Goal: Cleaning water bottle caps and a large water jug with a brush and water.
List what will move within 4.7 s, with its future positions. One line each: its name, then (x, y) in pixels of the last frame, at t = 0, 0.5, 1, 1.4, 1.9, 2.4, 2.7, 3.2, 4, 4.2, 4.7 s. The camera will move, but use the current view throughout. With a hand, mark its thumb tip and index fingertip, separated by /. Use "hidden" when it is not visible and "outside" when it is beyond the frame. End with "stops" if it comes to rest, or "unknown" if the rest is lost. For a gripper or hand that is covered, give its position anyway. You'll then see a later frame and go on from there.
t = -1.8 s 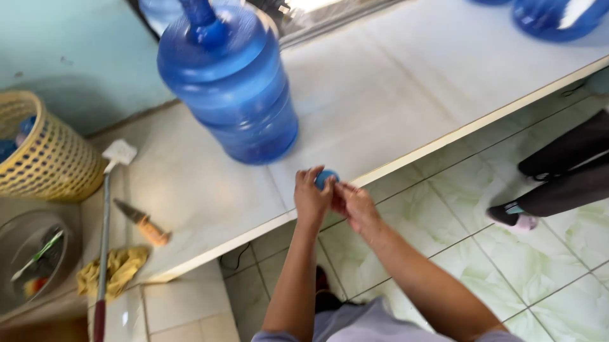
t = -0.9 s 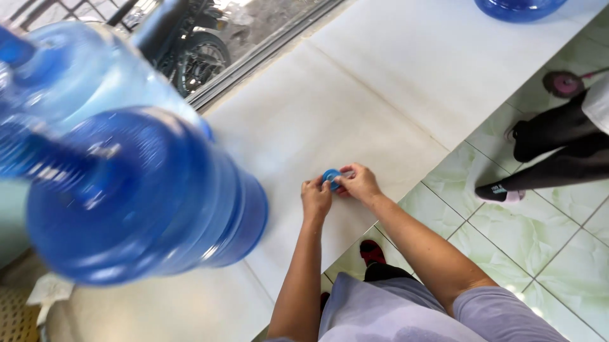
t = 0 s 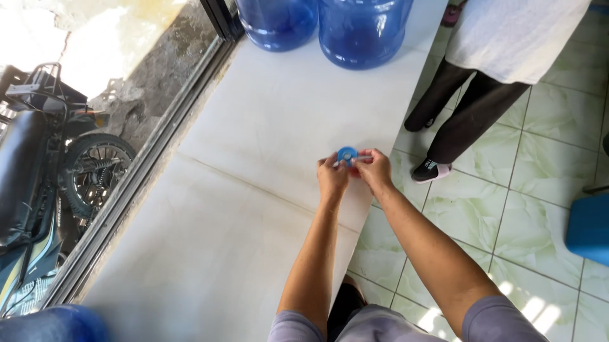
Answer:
blue bottle cap: (347, 156) (348, 106) (348, 106) hidden hidden hidden hidden hidden hidden hidden hidden
left hand: (341, 160)/(335, 154) (347, 141)/(344, 129) (321, 281)/(304, 267) outside outside unknown
right hand: (352, 160)/(359, 152) (351, 141)/(350, 140) (327, 275)/(319, 271) outside outside outside outside outside outside outside outside

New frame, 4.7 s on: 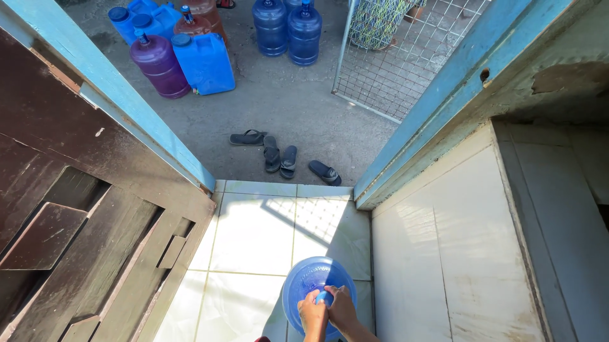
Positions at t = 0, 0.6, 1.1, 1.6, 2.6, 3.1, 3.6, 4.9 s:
blue bottle cap: (324, 297) (320, 293) (317, 289) hidden hidden (318, 283) (330, 286) outside
large blue water jug: (319, 294) (316, 291) (315, 289) (310, 279) (310, 277) (310, 279) (305, 281) (440, 285)
left hand: (321, 299)/(315, 289) (318, 296)/(314, 289) (315, 291)/(309, 284) (310, 278)/(304, 269) (318, 283)/(313, 275) (324, 281)/(309, 278) (321, 292)/(303, 285) outside/(555, 338)
right hand: (322, 300)/(326, 285) (317, 297)/(324, 284) (314, 292)/(319, 280) (308, 286)/(310, 271) (317, 287)/(316, 277) (322, 276)/(318, 283) (327, 291)/(335, 286) (573, 334)/outside

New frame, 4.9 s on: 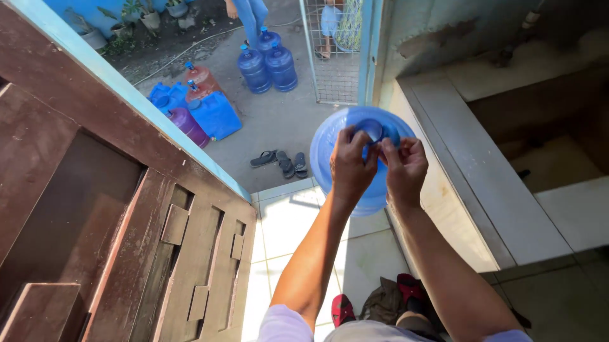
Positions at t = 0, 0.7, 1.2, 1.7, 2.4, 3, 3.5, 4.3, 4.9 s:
blue bottle cap: (391, 136) outside outside outside outside stops
large blue water jug: (362, 160) outside outside outside outside outside outside outside (601, 110)
steel wool scrubber: hidden outside outside outside outside outside outside outside (593, 84)
left hand: (377, 146)/(369, 140) outside outside outside outside outside outside/(605, 103) (596, 109)/(583, 94) (603, 102)/(585, 95)
right hand: (388, 143)/(397, 145) outside outside outside outside outside outside outside (593, 95)/(587, 83)

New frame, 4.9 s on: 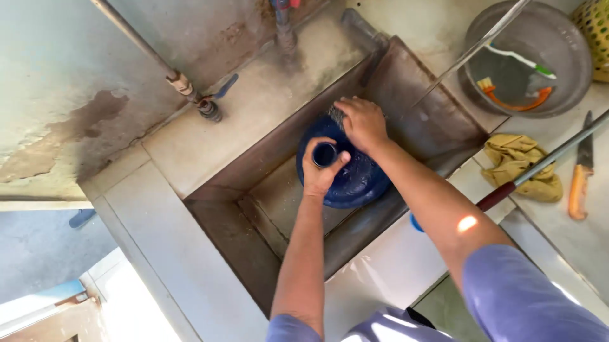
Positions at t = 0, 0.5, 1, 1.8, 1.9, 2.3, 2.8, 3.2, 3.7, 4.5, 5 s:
large blue water jug: (344, 161) (345, 158) (350, 159) (362, 162) (356, 154) (355, 153) (368, 148) (379, 148) (414, 152) (377, 160) (346, 181)
steel wool scrubber: (338, 114) (317, 152) (312, 133) (350, 117) (346, 119) (337, 119) (343, 130) (397, 129) (481, 68) (377, 135) (334, 134)
left hand: (344, 150)/(326, 142) (308, 148)/(304, 147) (312, 138)/(316, 140) (355, 143)/(346, 136) (340, 132)/(328, 126) (335, 140)/(319, 136) (347, 130)/(326, 121) (374, 116)/(368, 112) (436, 135)/(424, 124) (374, 143)/(363, 141) (299, 181)/(283, 179)
right hand: (343, 125)/(334, 109) (320, 141)/(312, 134) (325, 120)/(317, 117) (348, 122)/(345, 110) (354, 143)/(349, 128) (353, 142)/(341, 129) (355, 125)/(345, 118) (408, 114)/(406, 108) (479, 80)/(480, 59) (378, 153)/(372, 131) (325, 147)/(323, 135)

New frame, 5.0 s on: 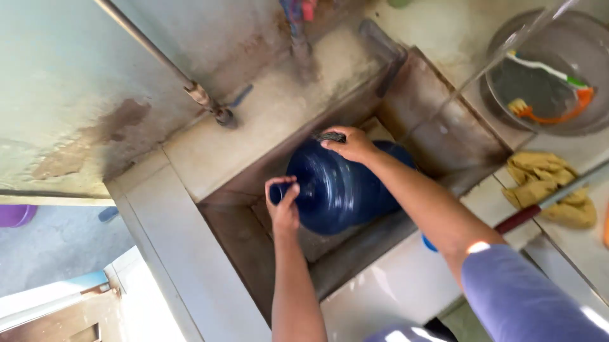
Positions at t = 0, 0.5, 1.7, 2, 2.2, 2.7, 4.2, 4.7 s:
large blue water jug: (343, 185) (330, 184) (327, 190) (331, 187) (322, 189) (323, 195) (330, 195) (332, 192)
steel wool scrubber: (332, 138) (334, 138) (284, 156) (305, 158) (299, 157) (340, 156) (294, 169) (314, 150)
left hand: (295, 183)/(280, 180) (272, 191)/(267, 188) (259, 193)/(256, 195) (277, 190)/(266, 189) (268, 192)/(259, 191) (247, 204)/(253, 208) (254, 203)/(258, 205) (255, 208)/(258, 212)
right hand: (323, 151)/(322, 139) (323, 144)/(329, 139) (288, 168)/(284, 164) (311, 168)/(307, 167) (309, 176)/(304, 171) (329, 171)/(328, 166) (304, 177)/(295, 169) (308, 161)/(310, 156)

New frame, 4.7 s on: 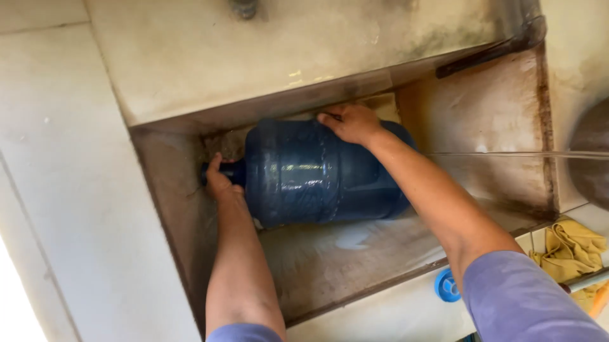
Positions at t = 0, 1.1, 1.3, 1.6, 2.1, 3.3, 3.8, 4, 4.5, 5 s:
large blue water jug: (322, 171) (317, 173) (325, 175) (320, 176) (319, 175) (440, 175) (450, 183) (444, 180) (365, 207) (313, 219)
steel wool scrubber: (331, 117) (384, 133) (383, 129) (389, 134) (417, 192) outside stops
orange scrub brush: outside outside outside outside outside (582, 188) outside outside (448, 224) (359, 174)
left hand: (219, 155)/(221, 162) (212, 152)/(219, 157) (221, 159)/(219, 161) (216, 154)/(222, 161) (219, 155)/(224, 162) (477, 143)/(450, 129) (470, 165)/(454, 144) (466, 158)/(451, 142) (354, 179)/(337, 166) (303, 217)/(283, 197)
right hand: (321, 129)/(323, 122) (392, 153)/(385, 139) (391, 140)/(385, 129) (391, 153)/(384, 139) (414, 158)/(401, 164) (592, 184)/(586, 180) (606, 173)/(600, 165) outside (438, 217)/(440, 200) (363, 172)/(367, 161)

